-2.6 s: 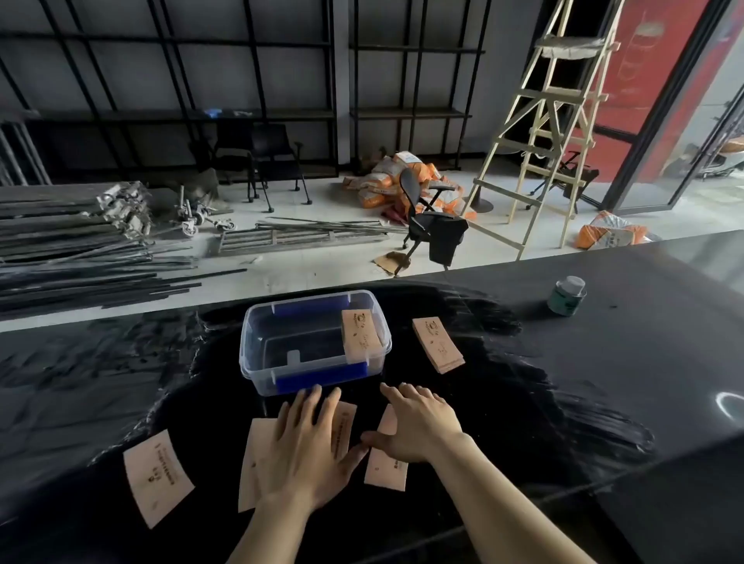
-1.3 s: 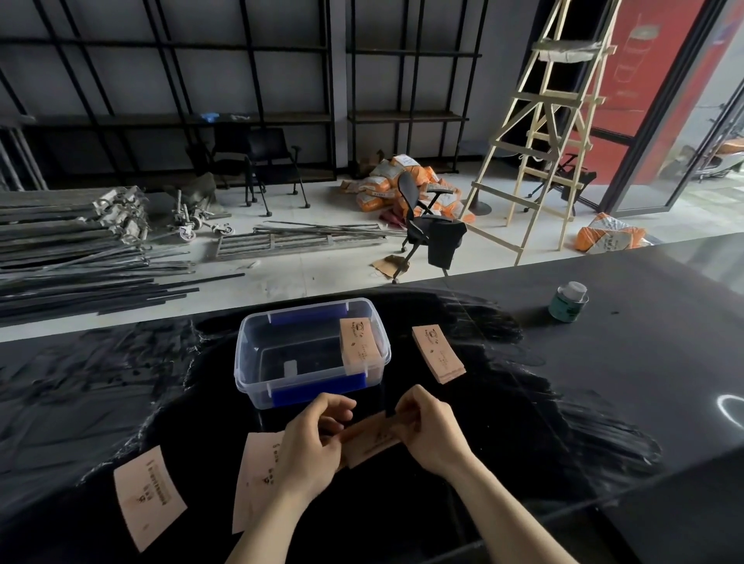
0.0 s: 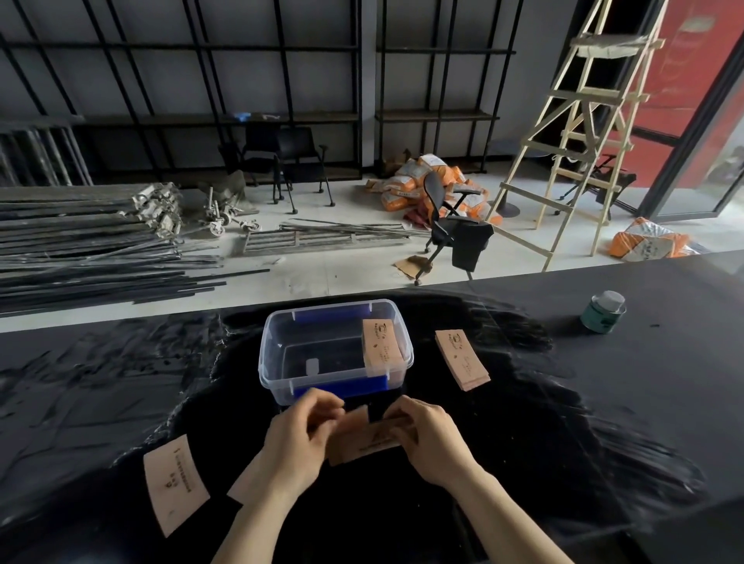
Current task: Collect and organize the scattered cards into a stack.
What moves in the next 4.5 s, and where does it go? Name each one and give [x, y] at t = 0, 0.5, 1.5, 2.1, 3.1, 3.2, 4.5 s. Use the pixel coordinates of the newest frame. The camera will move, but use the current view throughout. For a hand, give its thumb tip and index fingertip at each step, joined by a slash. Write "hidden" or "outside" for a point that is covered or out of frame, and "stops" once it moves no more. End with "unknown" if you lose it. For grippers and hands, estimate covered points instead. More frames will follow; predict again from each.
tan printed card stack: [370, 441] [357, 429] [340, 436] [292, 441] [374, 412] [387, 397] [455, 347]
tan printed card: [248, 480] [286, 442] hidden hidden hidden hidden hidden
tan printed card: [176, 484] [176, 484] [176, 484] [181, 463] hidden hidden hidden
left hand: [335, 424]/[342, 410] [288, 448]/[282, 416] [291, 414]/[296, 397] [202, 475]/[167, 451] [373, 427]/[366, 412] [386, 413]/[380, 401] [458, 343]/[436, 354]
right hand: [395, 430]/[384, 417] [389, 422]/[379, 417] [364, 426]/[352, 415] [322, 432]/[310, 423] [385, 411]/[390, 376] [397, 404]/[418, 369] [464, 347]/[470, 340]

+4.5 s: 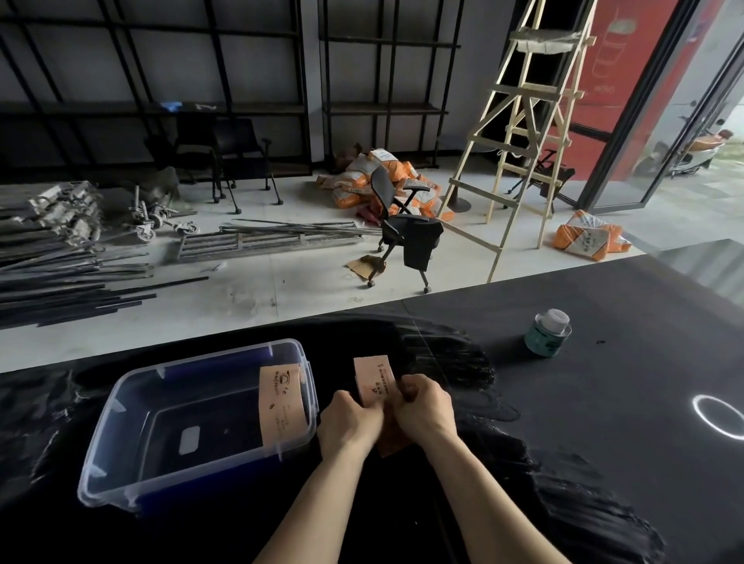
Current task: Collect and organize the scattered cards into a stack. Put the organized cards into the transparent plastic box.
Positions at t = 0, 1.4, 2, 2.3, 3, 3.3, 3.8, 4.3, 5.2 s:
tan printed card stack: [379, 393] [228, 526] [236, 534] [240, 521] [245, 519] [264, 527] outside [206, 549] [201, 562]
left hand: [381, 391]/[357, 403] outside/[211, 509] [182, 511]/[219, 509] [191, 507]/[235, 497] [192, 512]/[242, 507] outside/[236, 540] outside/[203, 528] [140, 521]/[171, 508] [133, 542]/[159, 534]
right hand: [390, 393]/[399, 381] outside/[217, 500] [303, 479]/[243, 491] [292, 470]/[244, 487] [319, 465]/[245, 492] [349, 459]/[279, 481] [230, 493]/[220, 506] [257, 485]/[240, 515] [253, 495]/[237, 527]

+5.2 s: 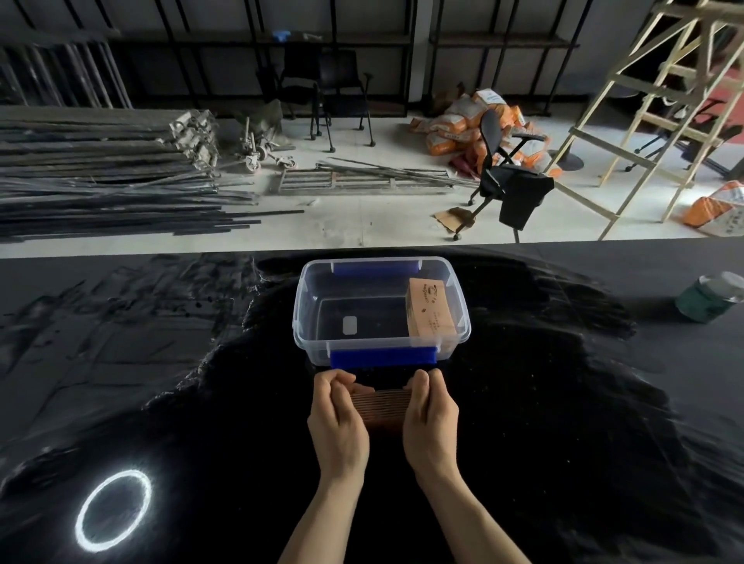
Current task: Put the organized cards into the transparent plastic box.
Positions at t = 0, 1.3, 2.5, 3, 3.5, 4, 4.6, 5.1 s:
tan printed card stack: [382, 408] [392, 376] [370, 299] [387, 328] [407, 355] stops
left hand: [334, 381]/[352, 381] [399, 400]/[378, 360] [371, 291]/[361, 291] [389, 322]/[369, 322] [412, 357]/[394, 349] [415, 356]/[389, 353] [394, 357]/[397, 349] [392, 348]/[383, 323]
right hand: [420, 372]/[407, 392] [397, 377]/[409, 337] [419, 343]/[412, 324] [441, 420]/[434, 396] [443, 423]/[436, 405] [443, 400]/[438, 394] [431, 355]/[429, 336] [431, 339]/[439, 300]

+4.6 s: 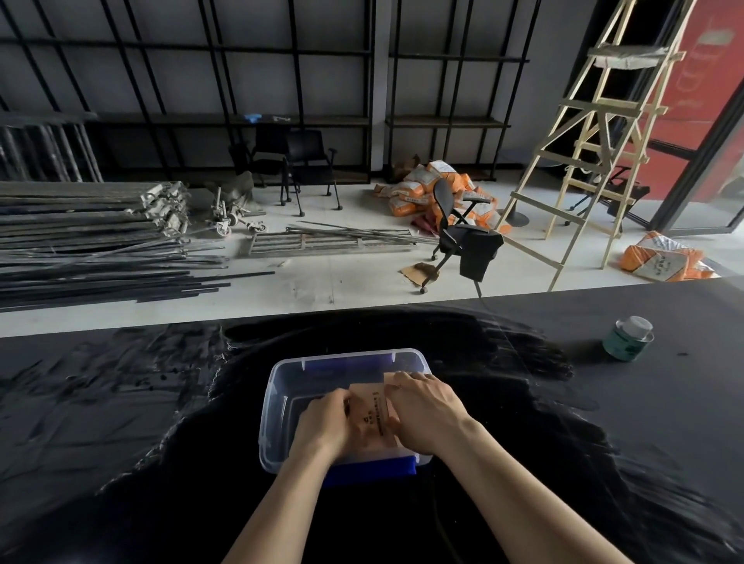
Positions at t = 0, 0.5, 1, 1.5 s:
left hand: [356, 416]/[360, 408] [355, 407]/[346, 383] [317, 384]/[277, 341] [230, 301]/[189, 259]
right hand: [391, 411]/[389, 393] [389, 396]/[395, 358] [389, 392]/[407, 353] [419, 286]/[436, 251]

